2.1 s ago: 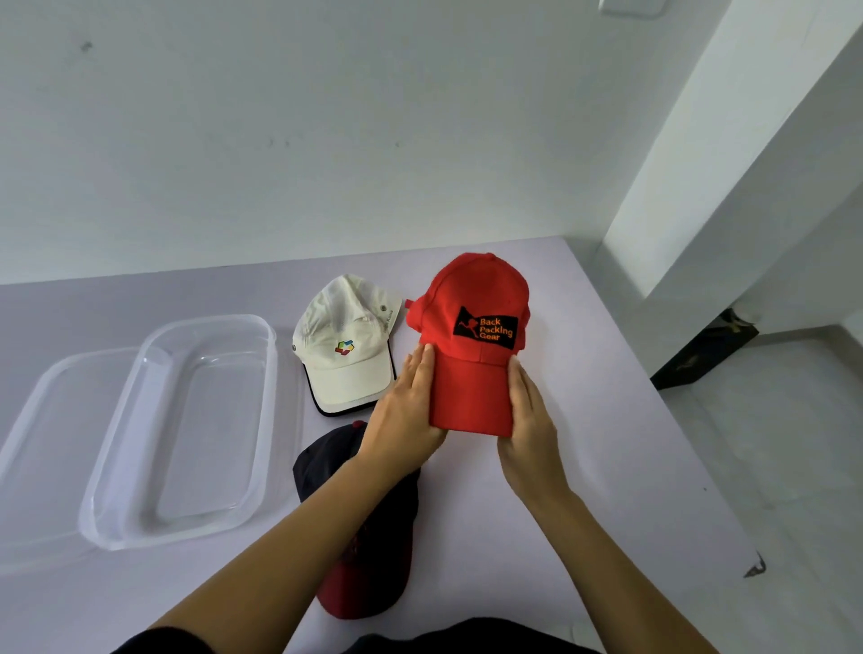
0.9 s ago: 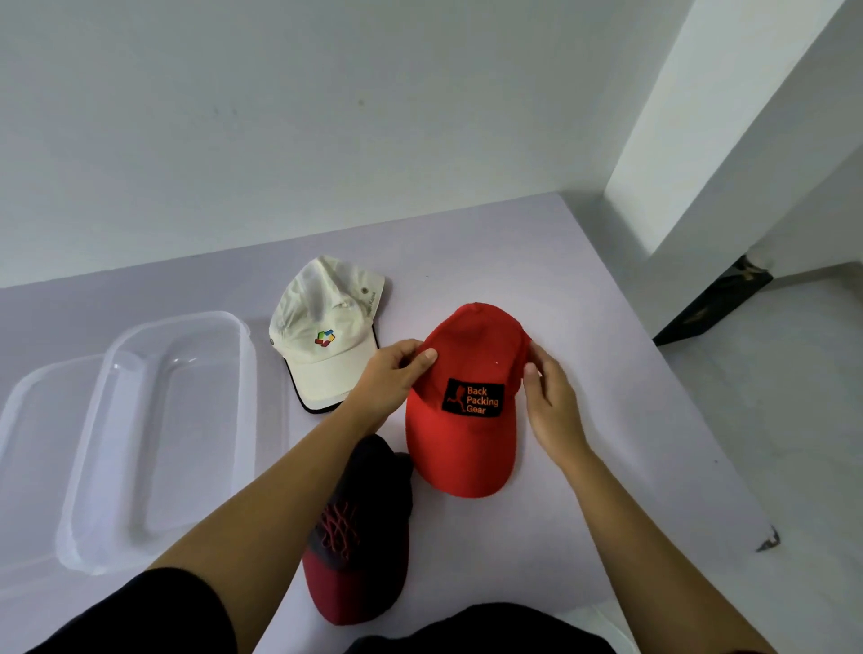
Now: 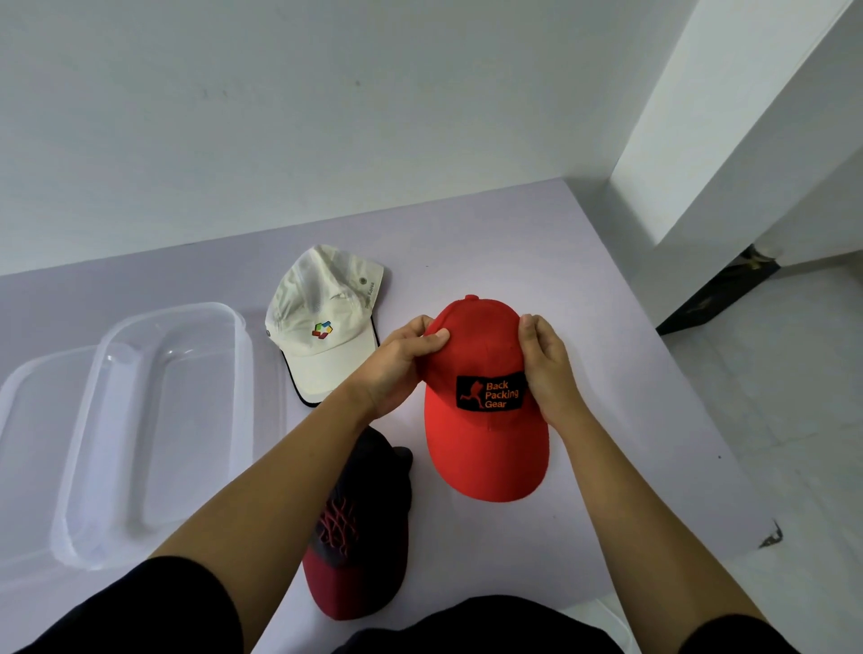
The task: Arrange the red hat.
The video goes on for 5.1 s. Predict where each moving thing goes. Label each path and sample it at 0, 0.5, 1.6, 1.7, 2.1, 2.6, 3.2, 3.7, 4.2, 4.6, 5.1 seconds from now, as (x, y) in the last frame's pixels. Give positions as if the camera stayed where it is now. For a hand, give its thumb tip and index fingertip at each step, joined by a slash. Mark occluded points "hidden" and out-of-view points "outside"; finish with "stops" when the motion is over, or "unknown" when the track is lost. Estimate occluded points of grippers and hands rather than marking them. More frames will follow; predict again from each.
red cap with black patch: (485, 395) (482, 407) (467, 388) (464, 385) (469, 392) (462, 389) (485, 400) (478, 403) (468, 402) stops
left hand: (450, 337)/(438, 341) (467, 328)/(475, 365) (425, 297)/(445, 290) (424, 296)/(446, 291) (446, 300)/(453, 322) (382, 297)/(389, 347) (431, 361)/(449, 373) (438, 321)/(445, 348) (420, 330)/(420, 340) (430, 331)/(434, 327) (364, 313)/(365, 305)
right hand: (521, 312)/(510, 347) (522, 316)/(519, 359) (520, 329)/(481, 335) (518, 332)/(481, 336) (523, 334)/(489, 351) (525, 331)/(492, 341) (537, 352)/(520, 383) (525, 366)/(507, 372) (525, 370)/(520, 380) (505, 346)/(494, 354) (495, 320)/(496, 307)

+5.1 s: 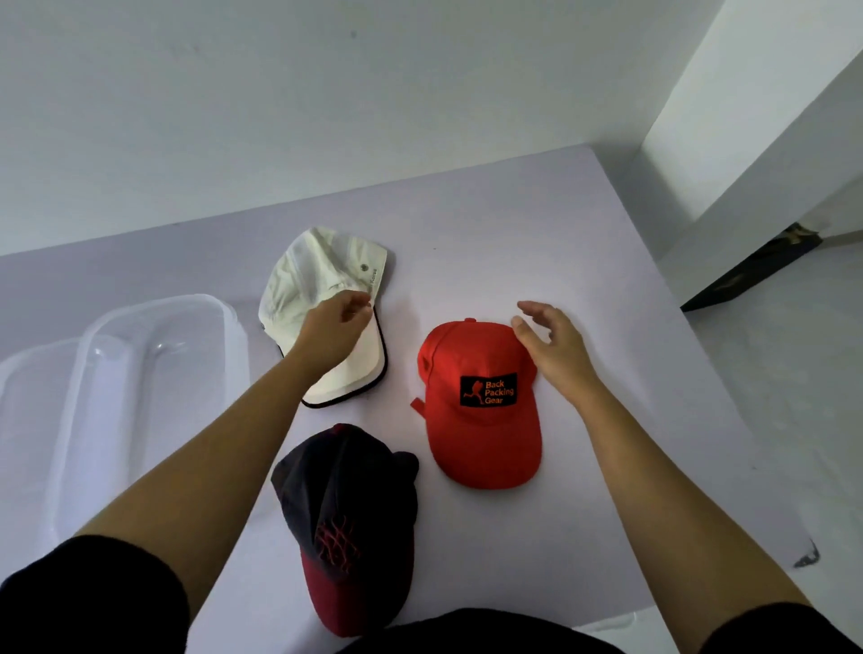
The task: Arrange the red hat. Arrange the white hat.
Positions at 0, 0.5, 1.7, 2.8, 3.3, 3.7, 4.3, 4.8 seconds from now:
white cap with colorful logo: (320, 290) (320, 290) (297, 262) (308, 322) (313, 354) (307, 371) (327, 331) (354, 314)
left hand: (363, 309)/(364, 298) (304, 392)/(315, 328) (273, 348)/(246, 277) (240, 236)/(241, 289) (242, 202)/(226, 290) (235, 242)/(232, 281) (188, 278)/(276, 276) (259, 289)/(311, 287)
right hand: (509, 318)/(511, 301) (375, 382)/(349, 316) (331, 329)/(324, 240) (407, 372)/(357, 289) (320, 271)/(334, 299) (335, 277)/(343, 308) (363, 215)/(354, 257) (391, 211)/(383, 213)

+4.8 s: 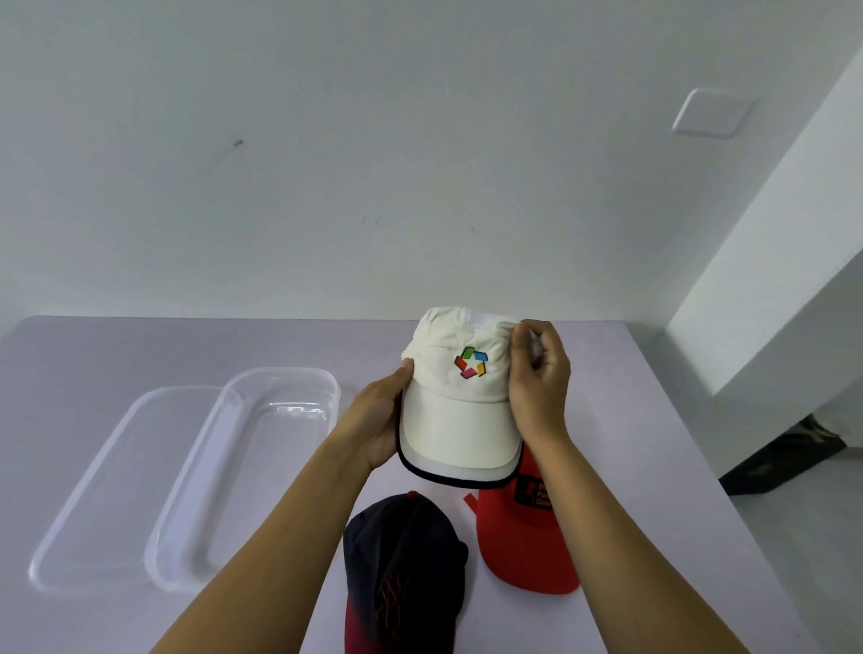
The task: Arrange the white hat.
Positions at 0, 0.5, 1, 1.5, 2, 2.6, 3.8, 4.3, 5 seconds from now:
white cap with colorful logo: (462, 394) (449, 376) (443, 394) (441, 389) (436, 399) (429, 394) (435, 349) (431, 351) (410, 386)
left hand: (414, 361)/(438, 369) (393, 353)/(418, 358) (386, 318)/(408, 345) (399, 303)/(398, 336) (430, 297)/(418, 324) (443, 306)/(429, 311) (375, 339)/(393, 344) (376, 350)/(403, 349) (374, 408)/(387, 384)
right hand: (518, 327)/(512, 328) (497, 365)/(463, 379) (505, 373)/(465, 387) (498, 370)/(461, 387) (495, 377)/(461, 393) (490, 374)/(458, 390) (491, 352)/(453, 358) (480, 346)/(443, 352) (444, 406)/(438, 409)

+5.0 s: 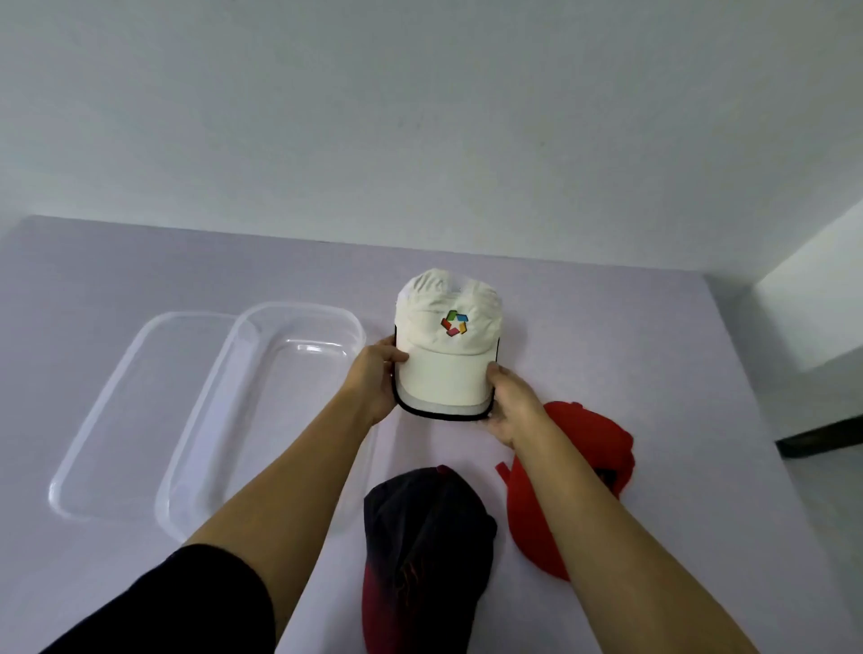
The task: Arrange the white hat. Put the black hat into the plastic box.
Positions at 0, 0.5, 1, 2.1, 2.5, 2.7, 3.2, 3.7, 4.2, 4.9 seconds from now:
white cap with colorful logo: (446, 342) (442, 367) stops
black cap with maroon brim: (426, 561) (426, 561) (426, 561) (426, 561) (424, 585) (429, 586) (431, 571) (433, 564) (431, 566) (333, 481)
left hand: (404, 368)/(420, 338) (404, 383)/(421, 366) (405, 380)/(414, 381) (395, 425)/(395, 398) (395, 482)/(400, 498) (396, 482)/(402, 499) (385, 467)/(387, 492) (380, 458)/(379, 484) (377, 456)/(376, 486) (285, 350)/(279, 384)
right hand: (483, 367)/(475, 367) (475, 392)/(470, 388) (481, 391)/(482, 385) (503, 431)/(506, 408) (452, 526)/(462, 517) (459, 521)/(461, 530) (478, 496)/(475, 517) (486, 486)/(497, 529) (481, 497)/(476, 511) (435, 403)/(416, 385)

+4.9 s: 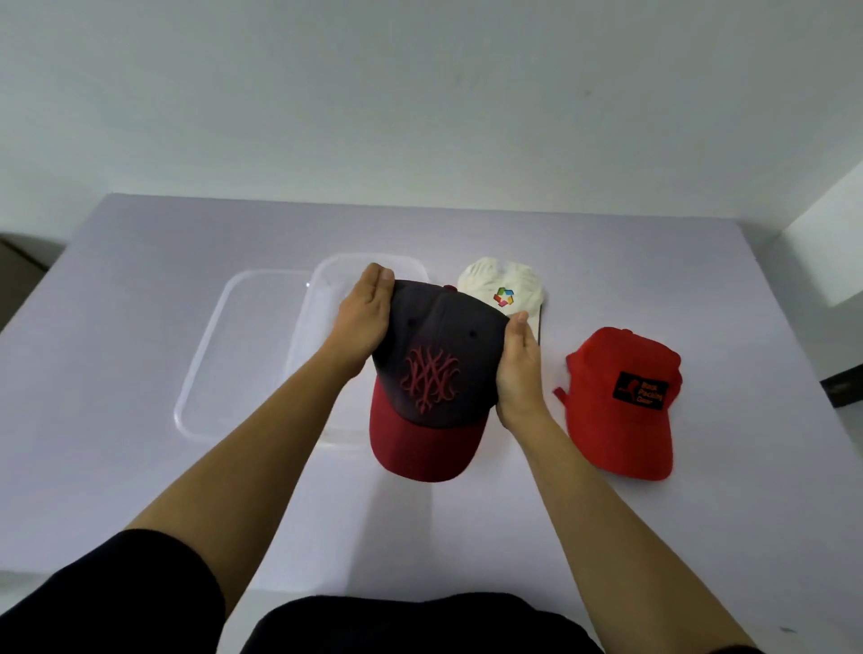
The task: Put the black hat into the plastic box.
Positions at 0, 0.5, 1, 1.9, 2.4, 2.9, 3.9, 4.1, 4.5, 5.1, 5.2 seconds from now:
red cap with black patch: (624, 401) (624, 401) (624, 401) (624, 401) (624, 401) (624, 401) (603, 408) (603, 410) (607, 419) stops
black cap with maroon brim: (434, 378) (344, 349) (354, 376) (356, 368) stops
left hand: (389, 270)/(386, 298) (292, 261)/(292, 285) (311, 303)/(307, 325) (315, 296)/(327, 284) (513, 316)/(527, 304) (602, 363)/(565, 354) (579, 365)/(578, 357) (572, 357)/(580, 359) (566, 365)/(570, 371) (583, 348)/(576, 360) (582, 348)/(574, 361)
right hand: (516, 312)/(493, 304) (398, 289)/(386, 308) (390, 327)/(400, 335) (408, 329)/(405, 304) (592, 356)/(594, 321) (644, 415)/(689, 406) (651, 395)/(648, 385) (655, 394)/(650, 394) (664, 399)/(659, 393) (659, 389)/(663, 396) (657, 390)/(662, 397)

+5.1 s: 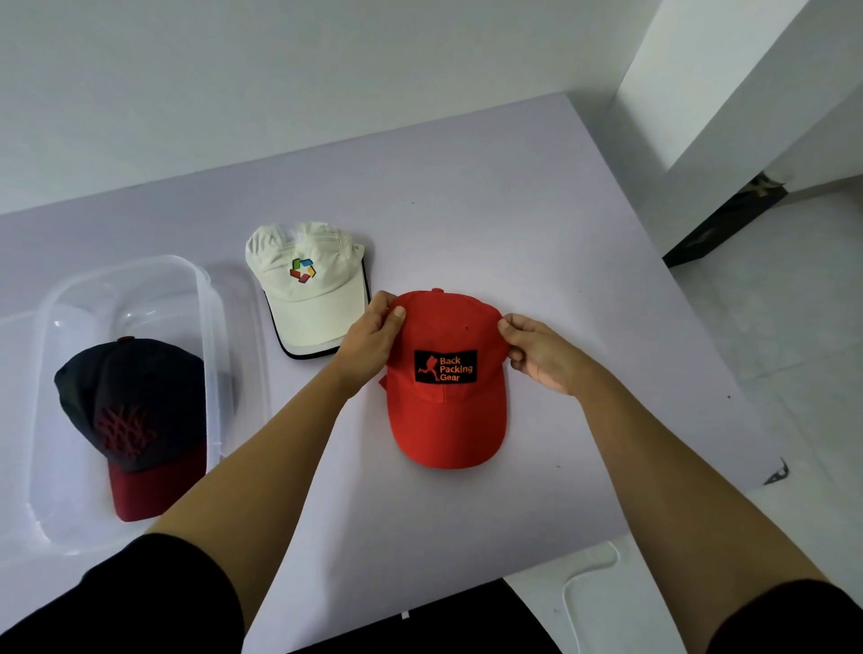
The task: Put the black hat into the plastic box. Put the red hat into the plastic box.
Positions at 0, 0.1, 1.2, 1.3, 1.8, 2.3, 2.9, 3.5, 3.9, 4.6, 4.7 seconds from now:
red cap with black patch: (446, 375) (444, 377) (447, 368) (440, 365) (307, 341) outside outside (7, 253) (110, 314) (118, 324) (126, 328)
black cap with maroon brim: (136, 425) (136, 425) (136, 425) (136, 425) (136, 425) (136, 425) (136, 425) (123, 435) (110, 441) stops
left hand: (402, 307)/(402, 322) (401, 307)/(401, 323) (399, 324)/(393, 334) (393, 323)/(390, 334) (229, 305)/(254, 300) outside outside outside (55, 321)/(71, 314) (60, 332)/(79, 332) (67, 343)/(92, 334)
right hand: (496, 326)/(497, 336) (495, 327)/(498, 336) (505, 309)/(499, 316) (498, 302)/(492, 313) (366, 238)/(351, 262) (120, 205)/(123, 191) (119, 410)/(178, 347) (106, 430)/(140, 340) (104, 439)/(123, 341) (93, 441)/(122, 344) (94, 441)/(120, 343)

